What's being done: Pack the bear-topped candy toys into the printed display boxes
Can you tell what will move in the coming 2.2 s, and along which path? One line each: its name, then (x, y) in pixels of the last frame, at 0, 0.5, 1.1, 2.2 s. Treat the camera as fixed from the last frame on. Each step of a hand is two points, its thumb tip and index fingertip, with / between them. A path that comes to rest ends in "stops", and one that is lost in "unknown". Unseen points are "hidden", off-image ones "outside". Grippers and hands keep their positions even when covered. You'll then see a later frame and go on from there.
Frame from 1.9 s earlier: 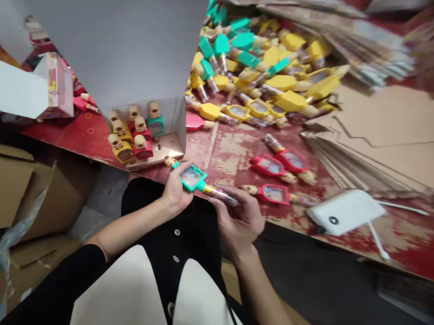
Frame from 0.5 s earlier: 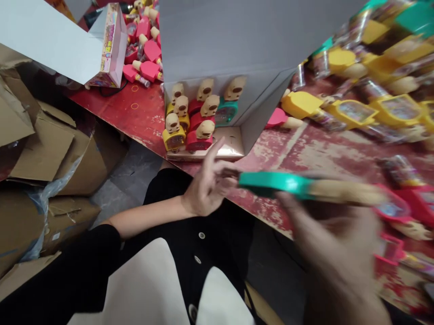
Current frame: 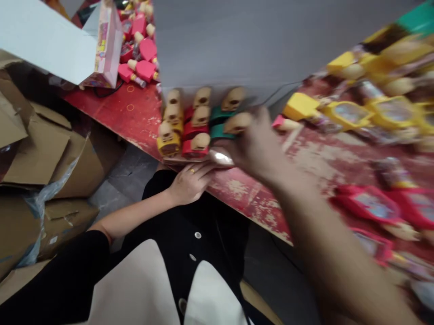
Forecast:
green bear-topped candy toy: hidden outside (400, 110) (227, 140)
left hand: (208, 182)/(217, 174) (208, 176)/(215, 171) (289, 180)/(286, 170) (206, 188)/(204, 181)
right hand: (211, 139)/(223, 128) (387, 72)/(411, 53) outside/(433, 162) (218, 153)/(228, 139)

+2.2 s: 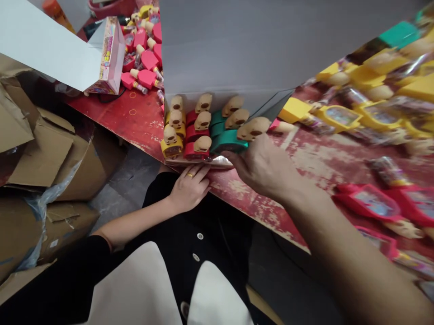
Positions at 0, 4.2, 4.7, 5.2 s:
green bear-topped candy toy: (231, 141) (247, 144) stops
yellow bear-topped candy toy: (296, 110) hidden (293, 116) outside
printed display box: (210, 113) (218, 101) (218, 101) (224, 109)
left hand: (211, 188)/(209, 182) (192, 57)/(190, 84) (186, 66)/(178, 99) (195, 62)/(180, 102)
right hand: (222, 153)/(232, 139) (385, 9)/(319, 43) (281, 128)/(300, 113) outside

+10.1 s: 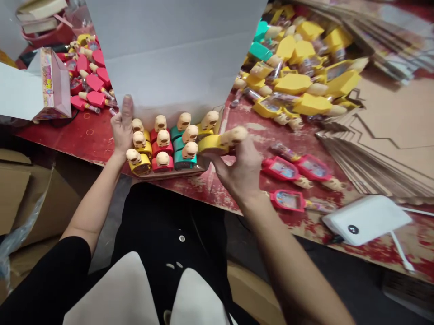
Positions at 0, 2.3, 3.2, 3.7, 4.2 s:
yellow bear-topped candy toy: (214, 144) (206, 142) (206, 142) hidden hidden
yellow bear-topped candy toy: hidden (212, 160) (205, 148) hidden hidden
printed display box: (173, 122) (180, 122) (168, 132) (175, 179) (187, 149)
left hand: (126, 93)/(127, 124) (199, 206)/(199, 189) (163, 160)/(120, 122) unknown
right hand: (209, 151)/(222, 140) (199, 173)/(218, 148) (273, 102)/(209, 97) (214, 206)/(213, 173) (203, 171)/(217, 172)

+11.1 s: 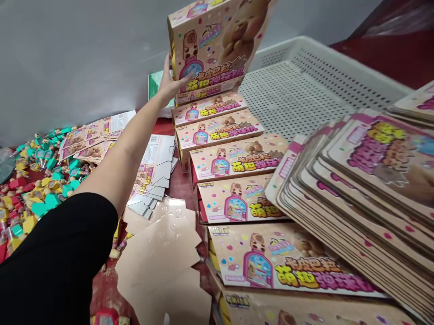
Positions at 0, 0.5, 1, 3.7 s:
printed display box: (217, 45) (188, 81) hidden hidden
tan cardboard insert: (163, 280) (163, 280) hidden outside
left hand: (190, 75)/(164, 50) (129, 278)/(136, 249) outside outside

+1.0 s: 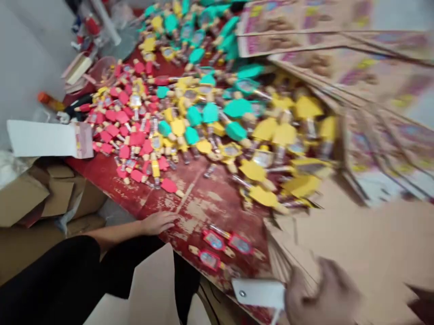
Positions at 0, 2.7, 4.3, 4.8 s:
printed display box: (81, 141) (114, 197) (108, 204) (142, 229)
left hand: (173, 227)/(180, 220) (105, 183)/(110, 186) (108, 195)/(112, 186) (118, 190)/(120, 182)

